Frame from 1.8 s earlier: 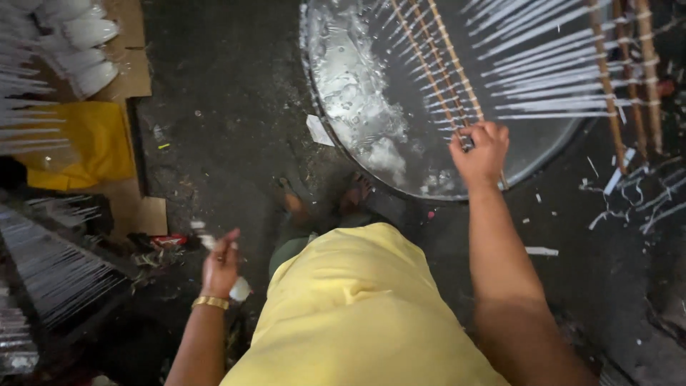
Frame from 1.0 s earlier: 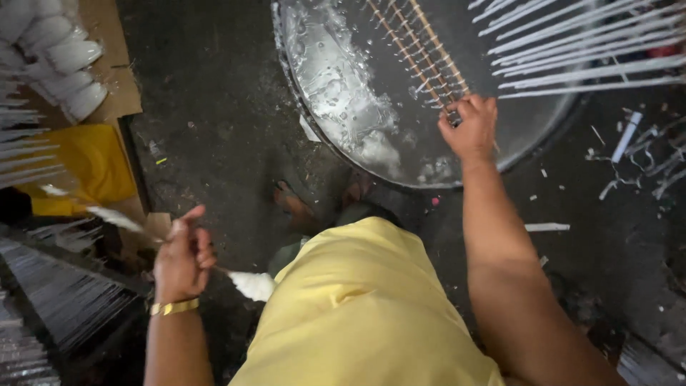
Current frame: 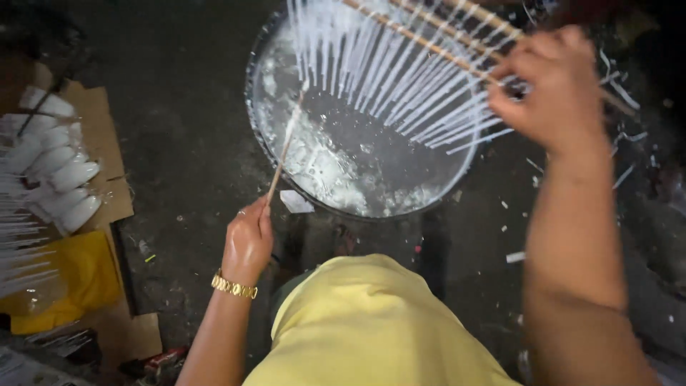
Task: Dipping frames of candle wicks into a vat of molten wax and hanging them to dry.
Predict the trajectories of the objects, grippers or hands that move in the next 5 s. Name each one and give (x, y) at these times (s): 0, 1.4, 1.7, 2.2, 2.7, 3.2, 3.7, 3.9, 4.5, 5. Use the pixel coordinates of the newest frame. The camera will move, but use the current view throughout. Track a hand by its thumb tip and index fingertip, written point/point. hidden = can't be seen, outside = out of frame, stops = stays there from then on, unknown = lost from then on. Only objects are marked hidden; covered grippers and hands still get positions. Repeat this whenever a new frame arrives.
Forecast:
wax-coated wooden stick: (277, 180) (274, 143) (274, 166) (263, 213) (255, 234) (231, 246) (239, 224) (265, 213) (342, 177) (358, 158)
bunch of three wooden rods with wicks: (456, 38) (454, 5) (471, 8) (373, 86) (359, 99) (359, 104) (388, 71) (400, 55) (402, 51) (426, 10)
left hand: (265, 211)/(268, 196) (270, 153)/(274, 155) (272, 174)/(274, 173) (256, 232)/(258, 230) (248, 255)/(250, 252) (226, 272)/(226, 263) (231, 251)/(235, 243) (258, 232)/(264, 223) (336, 190)/(338, 179) (348, 174)/(351, 164)
right hand: (495, 83)/(496, 77) (544, 78)/(550, 72) (534, 82)/(542, 74) (418, 139)/(423, 137) (403, 149)/(408, 146) (395, 149)/(399, 149) (439, 124)/(449, 118) (454, 116)/(467, 110) (457, 115)/(471, 109) (507, 83)/(515, 77)

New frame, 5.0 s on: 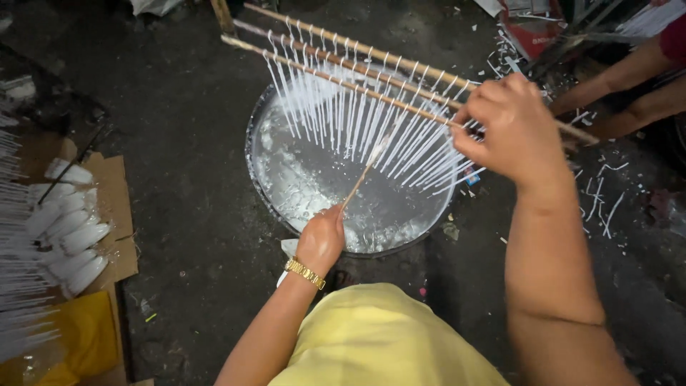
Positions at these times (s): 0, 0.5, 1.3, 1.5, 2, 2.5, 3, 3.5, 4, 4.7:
wax-coated wooden stick: (347, 200) (320, 230) outside outside outside outside outside outside outside outside
bunch of three wooden rods with wicks: (386, 78) (327, 87) (72, 306) (13, 382) outside outside outside outside outside outside
left hand: (339, 215)/(342, 206) (314, 242)/(320, 242) outside outside outside outside outside outside outside outside
right hand: (459, 127)/(465, 122) (436, 126)/(444, 123) (255, 304)/(244, 285) (203, 362)/(201, 349) outside outside outside outside unknown

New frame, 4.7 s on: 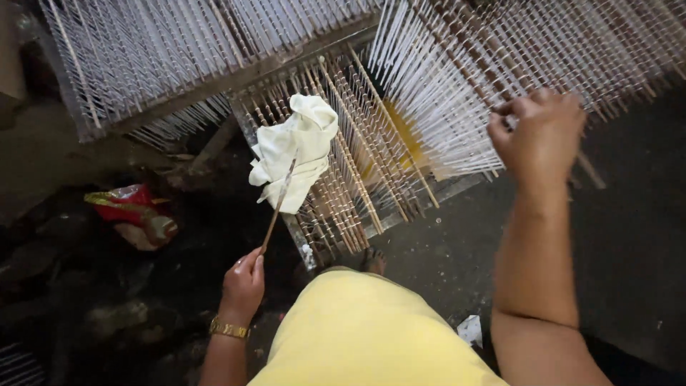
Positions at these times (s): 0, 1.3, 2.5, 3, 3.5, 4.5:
wax-coated wooden stick: (267, 238) (260, 268) (204, 305) (194, 281) (235, 267) (223, 284)
bunch of three wooden rods with wicks: (498, 59) (468, 99) (437, 108) stops
pale cream cloth: (293, 150) (293, 150) (277, 157) (427, 72) outside (527, 70)
left hand: (259, 259)/(263, 247) (253, 294)/(252, 284) (206, 336)/(204, 327) (200, 313)/(200, 295) (239, 300)/(239, 283) (223, 323)/(226, 303)
right hand: (492, 113)/(504, 107) (429, 145)/(434, 146) (298, 138)/(289, 123) unknown

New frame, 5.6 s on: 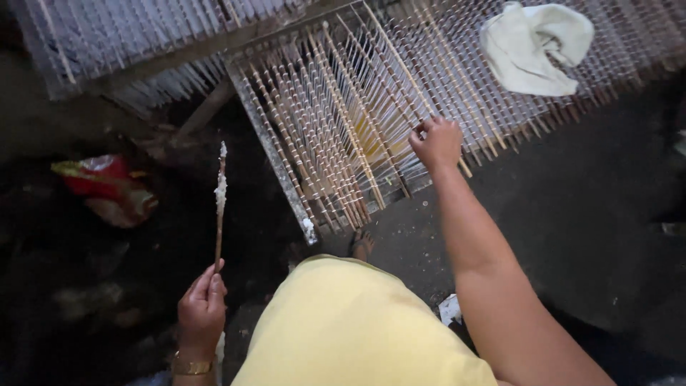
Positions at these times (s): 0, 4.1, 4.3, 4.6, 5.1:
wax-coated wooden stick: (219, 249) outside outside outside (477, 331)
bunch of three wooden rods with wicks: (391, 91) hidden outside outside outside
left hand: (216, 279)/(219, 260) outside outside outside (471, 348)/(456, 341)

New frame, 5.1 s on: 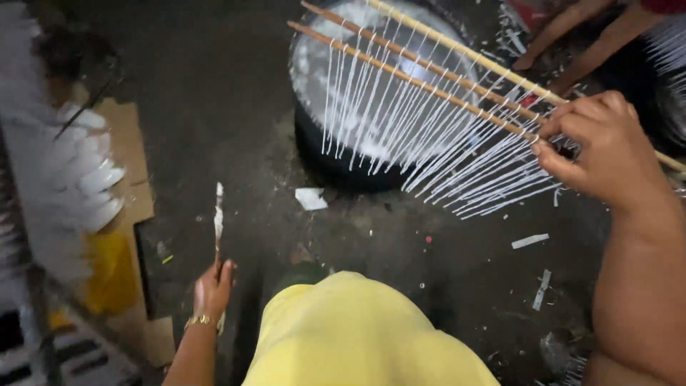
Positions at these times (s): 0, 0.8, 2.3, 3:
wax-coated wooden stick: (218, 252) (256, 226) (281, 227) (316, 40)
bunch of three wooden rods with wicks: (450, 77) (424, 16) (382, 62) outside
left hand: (230, 263)/(235, 268) (269, 233)/(267, 253) (298, 227)/(297, 243) (311, 54)/(310, 38)
right hand: (543, 149)/(546, 138) (458, 51)/(460, 47) (418, 98)/(419, 96) (496, 23)/(497, 15)

